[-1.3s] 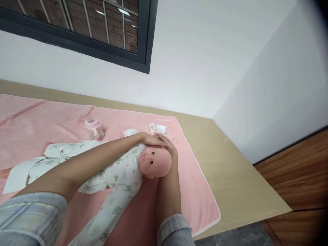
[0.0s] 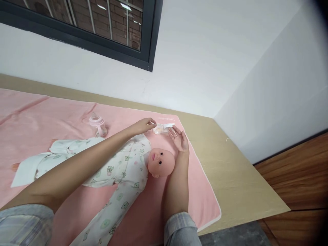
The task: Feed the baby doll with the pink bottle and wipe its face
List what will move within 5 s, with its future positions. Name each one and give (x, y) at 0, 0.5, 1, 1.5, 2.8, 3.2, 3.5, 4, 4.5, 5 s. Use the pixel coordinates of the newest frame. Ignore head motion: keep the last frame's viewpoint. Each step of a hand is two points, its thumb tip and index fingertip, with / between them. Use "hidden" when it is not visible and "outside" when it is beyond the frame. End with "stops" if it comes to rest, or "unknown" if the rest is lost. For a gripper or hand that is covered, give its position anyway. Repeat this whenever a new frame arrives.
white folded wipe: (167, 126) (160, 126) (155, 136) (150, 158) (150, 158) (151, 157) (153, 156) (153, 161) stops
left hand: (158, 125)/(156, 125) (159, 122)/(156, 127) (153, 134)/(152, 133) (150, 154)/(147, 151) (146, 154)/(149, 155) (147, 152)/(152, 153) (148, 151)/(153, 153) (149, 153)/(156, 155) stops
right hand: (182, 129)/(174, 127) (177, 133)/(167, 132) (176, 134)/(169, 133) (166, 136)/(161, 133) (163, 136)/(160, 134) stops

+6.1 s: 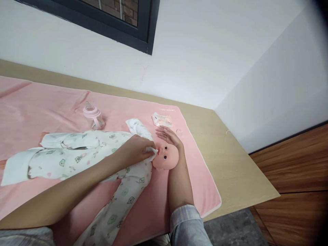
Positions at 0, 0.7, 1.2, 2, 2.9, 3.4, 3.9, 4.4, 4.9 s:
white folded wipe: (152, 152) (154, 148) (155, 147) (158, 151) (147, 135) (155, 128) (165, 120) (163, 118) (163, 120)
left hand: (150, 151)/(151, 154) (153, 147)/(154, 147) (153, 145)/(155, 146) (157, 148)/(160, 149) (147, 137)/(149, 124) (138, 126)/(134, 109) (57, 84)/(68, 87) (65, 89)/(68, 94) (88, 121)/(88, 103)
right hand: (165, 129)/(161, 127) (164, 130)/(161, 127) (164, 130)/(161, 127) (164, 130)/(161, 127) (162, 133)/(154, 130) (160, 123)/(155, 125) (168, 120)/(168, 113) (167, 120)/(168, 114) (179, 127)/(182, 123)

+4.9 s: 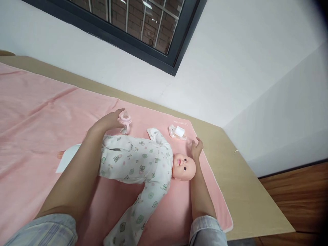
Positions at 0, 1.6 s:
pink baby bottle: (125, 122) (172, 138)
clear bottle cap: (190, 143) (185, 134)
left hand: (123, 126)/(124, 111) (173, 147)/(174, 126)
right hand: (195, 141)/(196, 138) (175, 146)/(186, 122)

